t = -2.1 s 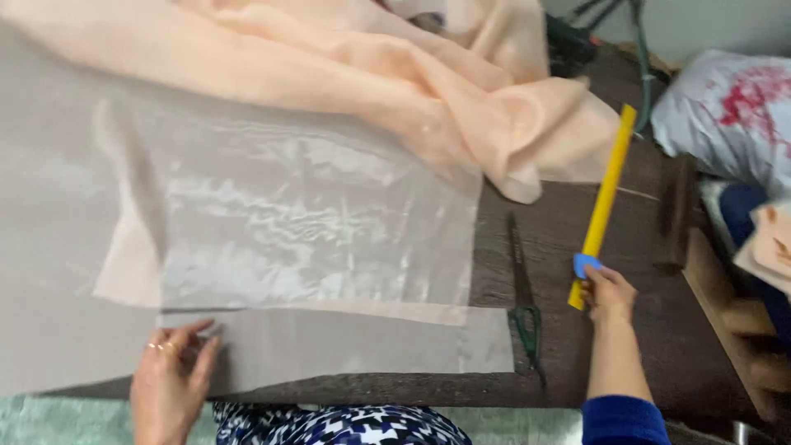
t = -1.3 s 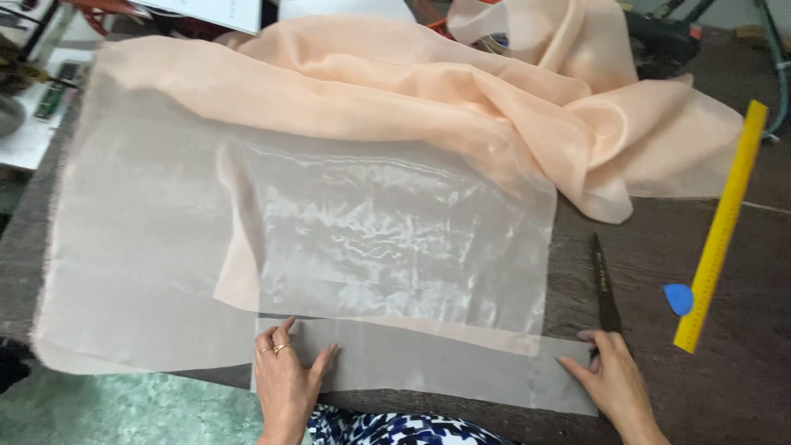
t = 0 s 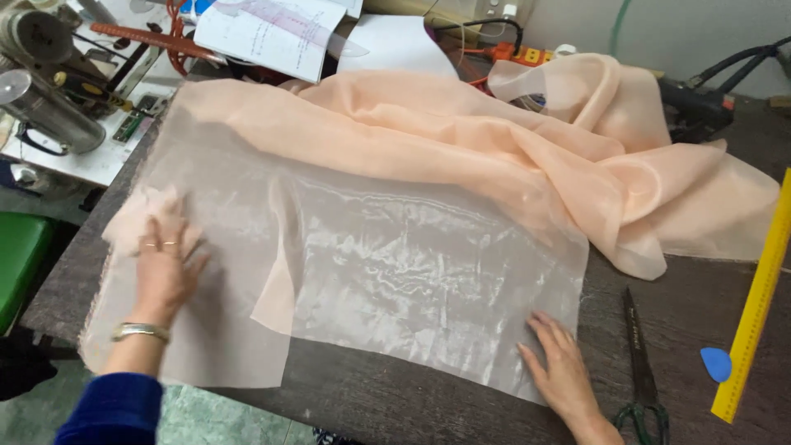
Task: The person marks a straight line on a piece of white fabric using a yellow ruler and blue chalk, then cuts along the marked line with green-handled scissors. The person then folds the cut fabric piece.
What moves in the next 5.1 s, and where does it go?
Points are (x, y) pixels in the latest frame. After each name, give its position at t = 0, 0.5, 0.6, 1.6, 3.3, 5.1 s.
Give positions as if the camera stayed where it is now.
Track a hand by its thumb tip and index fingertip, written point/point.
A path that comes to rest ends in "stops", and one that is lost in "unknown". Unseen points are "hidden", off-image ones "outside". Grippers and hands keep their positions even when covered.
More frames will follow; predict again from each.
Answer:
small strip of sheer fabric: (148, 218) (150, 255) stops
large sheer peach-white fabric: (395, 222) (390, 225) (388, 228) (402, 239) (427, 203) (445, 222)
left hand: (202, 258)/(182, 214) (215, 306)/(194, 279) (201, 322)/(182, 292) (281, 231)/(268, 205) (295, 226)/(289, 198) (318, 276)/(318, 245)
right hand: (520, 347)/(526, 321) (486, 361)/(494, 319) (487, 377)/(495, 334) (536, 283)/(552, 261) (581, 248)/(582, 255) (711, 360)/(732, 352)

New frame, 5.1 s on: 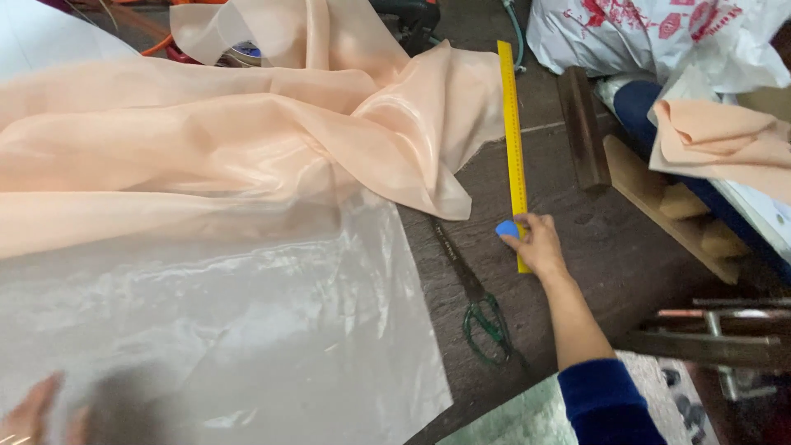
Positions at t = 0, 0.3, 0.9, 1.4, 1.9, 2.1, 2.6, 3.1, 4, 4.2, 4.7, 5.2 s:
yellow ruler: (514, 155) (512, 154) (518, 156) (522, 289) (399, 400) (417, 393) (436, 378) (435, 375) stops
blue tailor's chalk: (508, 230) (507, 231) (597, 251) (555, 232) (446, 275) (453, 251) (452, 242) (450, 249) (439, 255) (438, 255) (433, 259) (424, 269)
left hand: (85, 409)/(57, 371) (376, 318)/(374, 297) (527, 200)/(519, 194) (485, 400)/(485, 395) (418, 428)/(392, 414) (436, 417)/(405, 404) (448, 403)/(428, 391) (445, 396)/(427, 383) stops
right hand: (505, 236)/(515, 220) (500, 238)/(514, 223) (593, 254)/(595, 247) (547, 232)/(538, 218) (441, 277)/(441, 273) (451, 253)/(442, 226) (454, 247)/(440, 241) (447, 249)/(438, 246) (439, 255)/(435, 252) (438, 256)/(433, 252) (433, 259)/(428, 257) (424, 266)/(416, 262)

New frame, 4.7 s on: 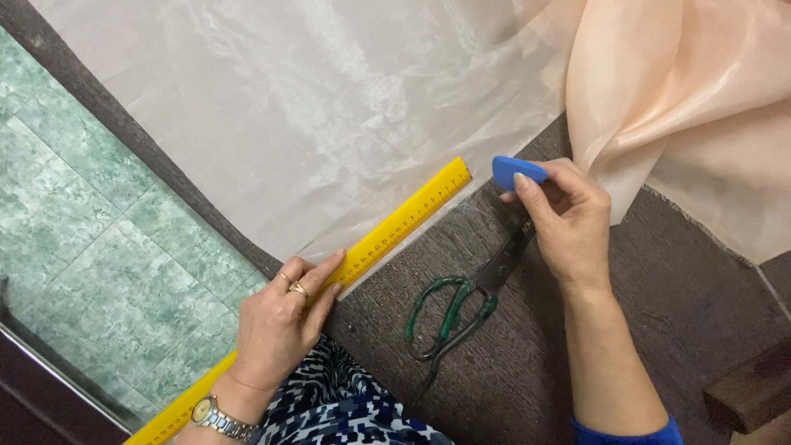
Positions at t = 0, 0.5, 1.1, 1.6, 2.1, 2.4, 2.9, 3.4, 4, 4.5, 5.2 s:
yellow ruler: (355, 262) (357, 258) (358, 258) (320, 245) (332, 242) (332, 243) (333, 242) (331, 240) (291, 219) (304, 222) (304, 224)
blue tailor's chalk: (518, 172) (494, 172) (495, 181) (526, 175) (503, 166) (496, 161) (463, 148) (475, 162) (490, 157) (479, 156) (461, 125)
left hand: (336, 286)/(341, 252) (333, 285)/(340, 251) (341, 289)/(340, 255) (304, 272)/(301, 235) (310, 266)/(315, 233) (309, 269)/(312, 235) (312, 270)/(315, 236) (309, 269)/(314, 235) (272, 247)/(268, 211) (283, 248)/(285, 214) (284, 249)/(285, 215)
right hand: (516, 176)/(514, 171) (497, 173)/(496, 162) (493, 181)/(489, 172) (529, 177)/(526, 174) (507, 166)/(505, 165) (498, 163)/(499, 161) (465, 151)/(468, 145) (474, 160)/(479, 160) (494, 158)/(497, 159) (483, 156)/(485, 155) (466, 128)/(467, 132)

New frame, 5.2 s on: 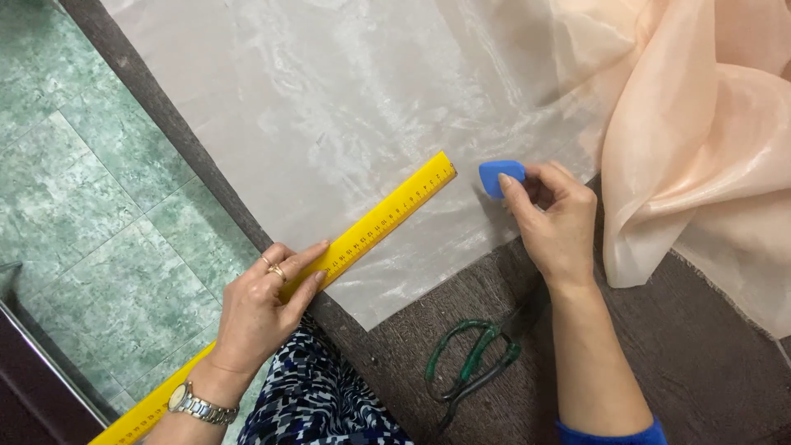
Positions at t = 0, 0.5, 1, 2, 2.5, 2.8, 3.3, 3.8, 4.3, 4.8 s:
yellow ruler: (341, 252) (342, 250) (344, 247) (320, 228) (320, 227) (322, 228) (318, 227) (304, 204) (300, 197) (299, 197)
blue tailor's chalk: (501, 177) (486, 165) (473, 167) (486, 171) (476, 158) (458, 145) (453, 153) (477, 149) (460, 140) (456, 132)
left hand: (319, 274)/(325, 242) (318, 274)/(326, 240) (317, 273)/(325, 244) (294, 253)/(302, 225) (294, 252)/(302, 224) (294, 253)/(301, 224) (293, 251)/(299, 222) (278, 227)/(287, 201) (274, 217)/(285, 191) (274, 217)/(284, 192)
right hand: (505, 180)/(505, 183) (487, 165)/(489, 161) (474, 169)/(478, 173) (490, 169)/(493, 167) (480, 159)/(482, 153) (459, 146)/(459, 142) (451, 153)/(449, 147) (481, 148)/(484, 144) (464, 141)/(468, 137) (461, 132)/(463, 130)

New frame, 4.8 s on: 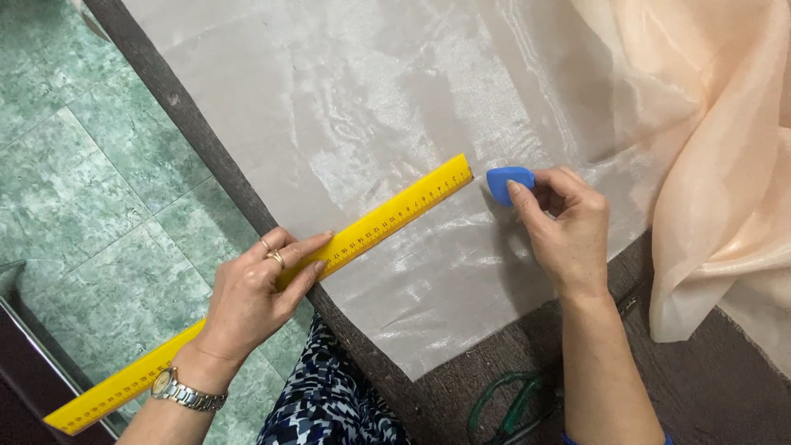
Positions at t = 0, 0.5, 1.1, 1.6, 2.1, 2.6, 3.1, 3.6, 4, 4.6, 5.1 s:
yellow ruler: (345, 244) (344, 243) (347, 242) (311, 217) (316, 215) (319, 215) (320, 216) (319, 214) (322, 214) (255, 180) (290, 168)
blue tailor's chalk: (509, 183) (508, 182) (490, 165) (514, 183) (503, 174) (497, 171) (494, 166) (480, 142) (467, 135) (527, 190) (511, 165)
left hand: (319, 264)/(330, 239) (317, 263)/(330, 237) (321, 264)/(328, 233) (287, 240)/(291, 207) (289, 234)/(300, 207) (293, 232)/(304, 207) (293, 233)/(304, 208) (291, 233)/(304, 209) (295, 234)/(304, 207) (232, 198)/(240, 207) (260, 194)/(279, 151)
right hand: (515, 184)/(517, 181) (512, 182)/(515, 178) (489, 168)/(493, 168) (517, 184)/(519, 188) (509, 176)/(512, 172) (504, 171)/(506, 168) (499, 167)/(501, 163) (484, 144)/(486, 141) (467, 138)/(471, 140) (532, 193)/(535, 198) (514, 164)/(514, 169)

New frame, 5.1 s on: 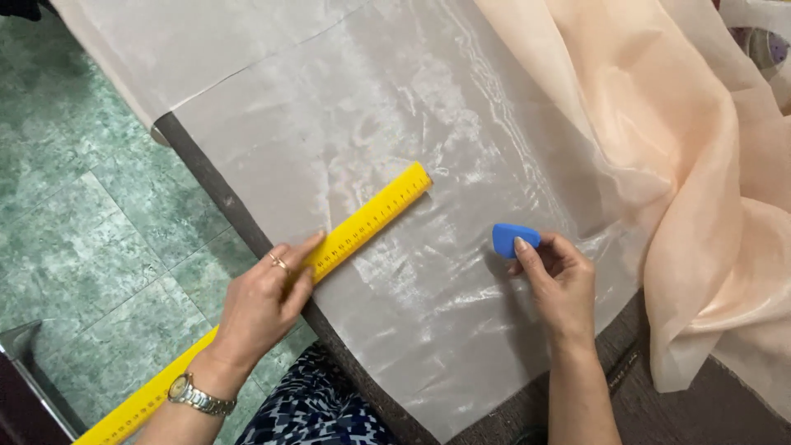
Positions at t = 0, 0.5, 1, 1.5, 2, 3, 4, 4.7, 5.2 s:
yellow ruler: (330, 251) (345, 252) (343, 248) (343, 248) (344, 248) (349, 249) (325, 226) stops
blue tailor's chalk: (514, 240) (505, 217) (494, 205) (489, 203) (487, 200) (454, 187) (469, 195) (467, 191) (455, 174)
left hand: (306, 274)/(321, 238) (332, 268)/(338, 243) (329, 265)/(334, 239) (328, 266)/(335, 239) (328, 266)/(335, 241) (329, 269)/(334, 240) (304, 242)/(315, 218) stops
right hand: (516, 240)/(517, 242) (506, 218)/(508, 217) (495, 205)/(496, 207) (489, 203)/(491, 205) (489, 199)/(490, 199) (453, 191)/(459, 193) (473, 196)/(477, 195) (469, 192)/(473, 190) (458, 175)/(461, 174)

